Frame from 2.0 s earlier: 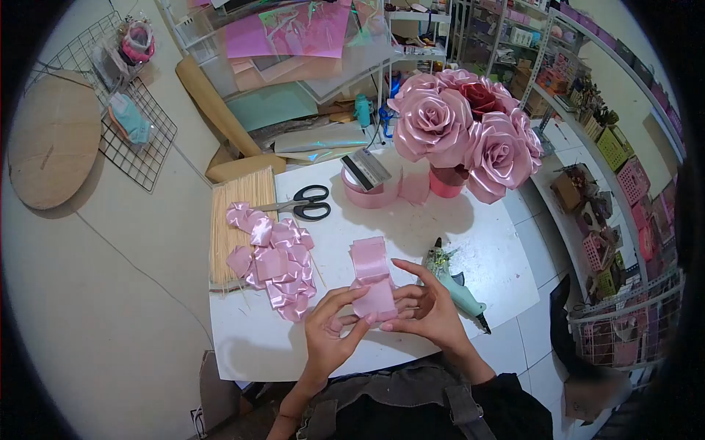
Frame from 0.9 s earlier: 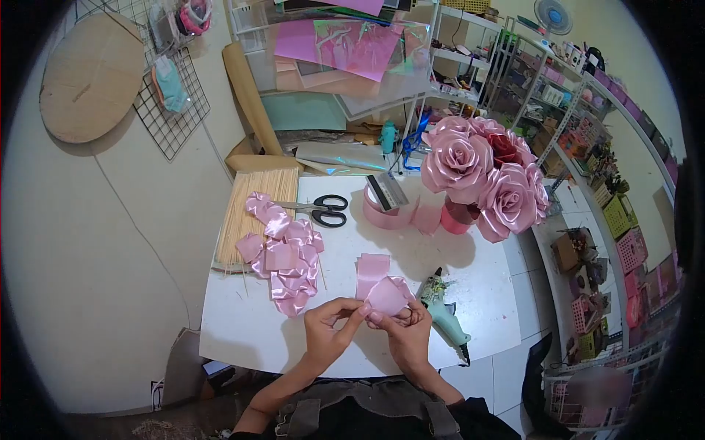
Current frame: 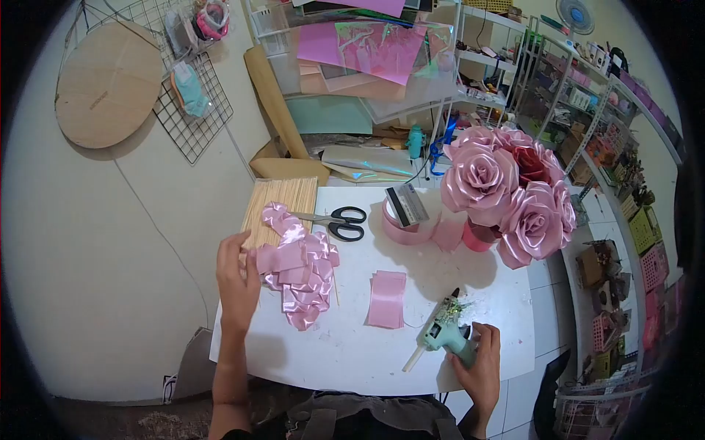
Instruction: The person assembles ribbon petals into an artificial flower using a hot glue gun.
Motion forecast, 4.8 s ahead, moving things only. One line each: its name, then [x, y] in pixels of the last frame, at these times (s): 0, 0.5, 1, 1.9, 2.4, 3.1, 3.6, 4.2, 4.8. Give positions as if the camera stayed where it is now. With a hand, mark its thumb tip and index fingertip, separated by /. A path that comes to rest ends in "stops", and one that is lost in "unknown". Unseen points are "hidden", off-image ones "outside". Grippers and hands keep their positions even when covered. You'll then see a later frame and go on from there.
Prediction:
mint green hot glue gun: [447, 331] [464, 326] [474, 339] [415, 354] [417, 352] [420, 347] [453, 349] [494, 334] [525, 333]
folded pink satin petal: [277, 258] [283, 259] [299, 275] [374, 334] [374, 335] [378, 327] [382, 326] [352, 306] [280, 262]
left hand: [253, 253]/[252, 237] [265, 261]/[265, 247] [283, 284]/[286, 262] [365, 350]/[375, 311] [360, 339]/[357, 298] [358, 331]/[352, 291] [360, 324]/[347, 286] [335, 307]/[317, 270] [266, 258]/[253, 233]
right hand: [453, 357]/[478, 324] [466, 350]/[483, 325] [444, 364]/[448, 343] [396, 377]/[408, 363] [397, 375]/[408, 359] [400, 370]/[411, 355] [432, 370]/[439, 362] [472, 349]/[480, 338] [508, 345]/[520, 338]

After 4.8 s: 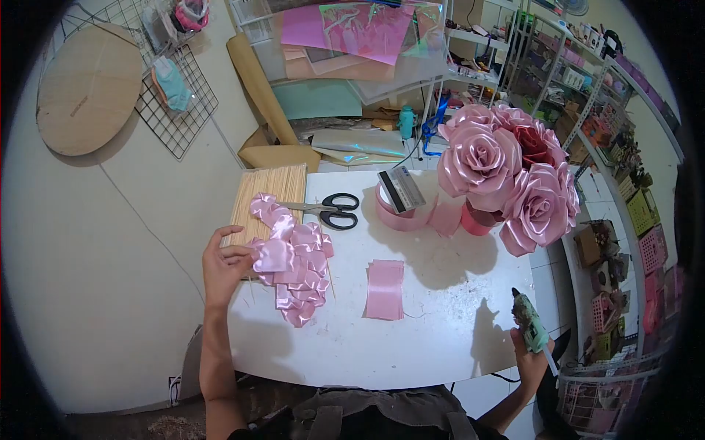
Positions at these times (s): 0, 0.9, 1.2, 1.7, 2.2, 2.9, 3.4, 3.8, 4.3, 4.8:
mint green hot glue gun: [529, 321] [494, 316] [490, 315] [484, 315] [481, 331] stops
folded pink satin petal: [272, 256] [257, 246] [261, 253] [264, 255] [317, 289] [300, 244] stops
left hand: [256, 254]/[240, 228] [238, 247]/[236, 224] [250, 245]/[254, 220] [253, 255]/[258, 227] [272, 307]/[281, 274] [150, 285]/[140, 259] [159, 272]/[169, 227] [168, 274]/[165, 237] [167, 281]/[171, 233] [372, 290]/[366, 269]
right hand: [512, 333]/[524, 325] [492, 340]/[503, 317] [494, 341]/[502, 315] [488, 340]/[509, 310] [347, 311]/[356, 264] [305, 236]/[305, 212] [241, 286]/[261, 286] [529, 119]/[522, 150] [633, 342]/[635, 306] [595, 382]/[602, 368]

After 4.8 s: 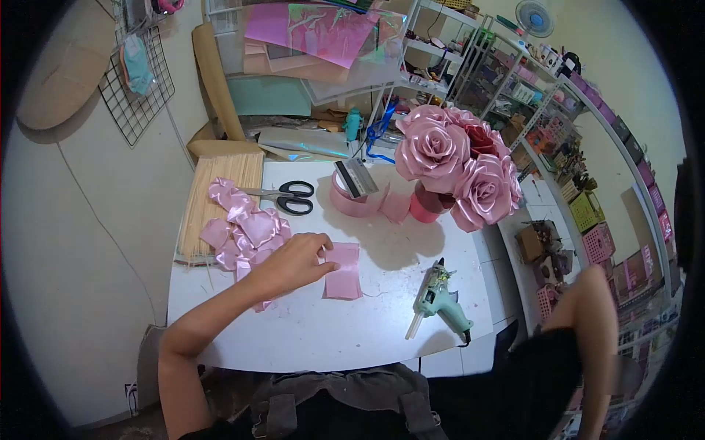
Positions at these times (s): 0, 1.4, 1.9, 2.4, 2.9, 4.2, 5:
mint green hot glue gun: [441, 298] [409, 278] [447, 279] [409, 296] [406, 296] [428, 276] [458, 287]
pink satin ribbon piece: [343, 271] [372, 286] [354, 252] [346, 262] [345, 272] [335, 248] [369, 304]
left hand: [333, 268]/[326, 250] [361, 268]/[367, 231] [343, 245]/[342, 218] [335, 262]/[351, 233] [334, 271]/[353, 245] [326, 244]/[332, 211] [368, 295]/[384, 269]
right hand: [561, 333]/[564, 321] [381, 292]/[396, 280] [415, 295]/[413, 284] [380, 315]/[395, 298] [376, 315]/[392, 302] [432, 298]/[442, 277] [403, 294]/[384, 280]

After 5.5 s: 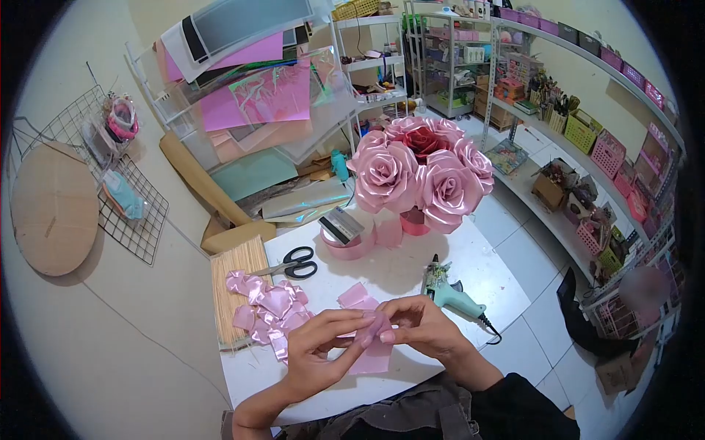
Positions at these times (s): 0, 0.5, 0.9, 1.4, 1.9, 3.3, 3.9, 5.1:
pink satin ribbon piece: [371, 341] [355, 337] [357, 340] [355, 344] [360, 345] [356, 352] [351, 333] [349, 327]
left hand: [368, 342]/[370, 318] [345, 333]/[349, 304] [349, 333]/[352, 303] [349, 341]/[351, 310] [353, 343]/[359, 312] [350, 345]/[357, 313] [337, 326]/[325, 294] [337, 331]/[320, 308]
right hand: [382, 337]/[377, 326] [374, 345]/[385, 298] [384, 333]/[382, 319] [379, 338]/[369, 327] [386, 333]/[386, 302] [369, 339]/[367, 333] [376, 357]/[389, 297] [360, 342]/[358, 300]

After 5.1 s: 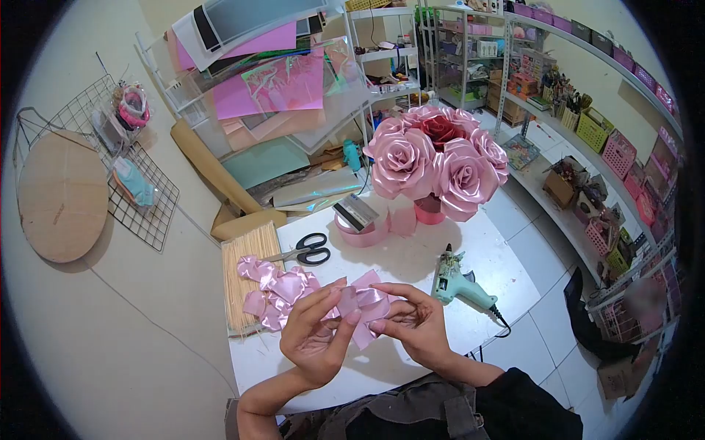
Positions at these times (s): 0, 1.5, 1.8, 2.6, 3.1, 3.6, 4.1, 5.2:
mint green hot glue gun: [458, 282] [458, 282] [458, 282] [448, 279] [489, 269] [417, 297] [413, 305] [409, 318]
pink satin ribbon piece: [365, 311] [371, 314] [373, 314] [353, 289] [339, 283] [349, 283] [352, 287] [340, 283]
left hand: [353, 315]/[337, 290] [362, 330]/[320, 275] [377, 326]/[370, 288] [348, 294]/[351, 265] [334, 289]/[334, 257] [346, 299]/[335, 265] [348, 308]/[341, 276] [339, 303]/[326, 270]
right hand: [375, 327]/[374, 285] [392, 314]/[388, 310] [396, 311]/[395, 303] [470, 303]/[472, 272] [473, 298]/[483, 273] [393, 327]/[395, 308] [385, 337]/[390, 308] [385, 349]/[394, 329]

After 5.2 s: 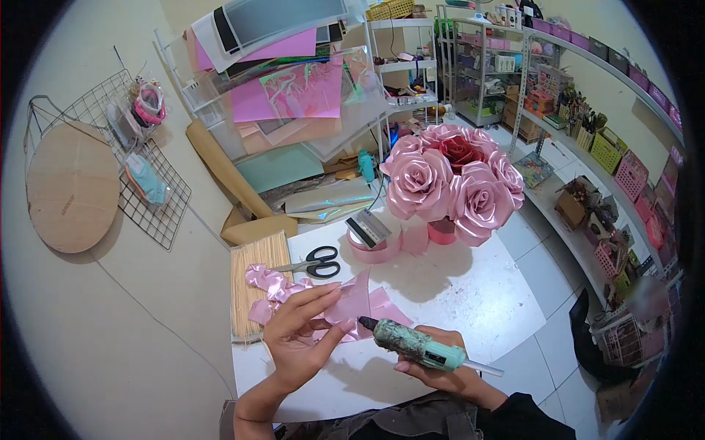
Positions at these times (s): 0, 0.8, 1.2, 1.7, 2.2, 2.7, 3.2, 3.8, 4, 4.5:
mint green hot glue gun: [416, 344] [463, 294] [475, 293] stops
pink satin ribbon piece: [350, 305] [369, 303] [404, 326] [397, 339] [396, 341] [390, 342] [390, 339] [394, 313] [407, 323] [403, 344]
left hand: [348, 323]/[337, 291] [362, 324]/[350, 273] [397, 343]/[399, 301] [386, 329]/[393, 312] [384, 333]/[392, 319] [385, 326]/[380, 313] [384, 321]/[374, 311] [373, 314]/[344, 273] [395, 340]/[391, 305] [390, 340]/[386, 314]
right hand: [389, 370]/[400, 350] [473, 314]/[481, 286] [428, 311]/[427, 291] [416, 325]/[411, 312] [404, 326]/[402, 317] [398, 329]/[396, 312] [400, 331]/[400, 298] [413, 316]/[428, 282] [423, 310]/[437, 278] [414, 332]/[406, 317]

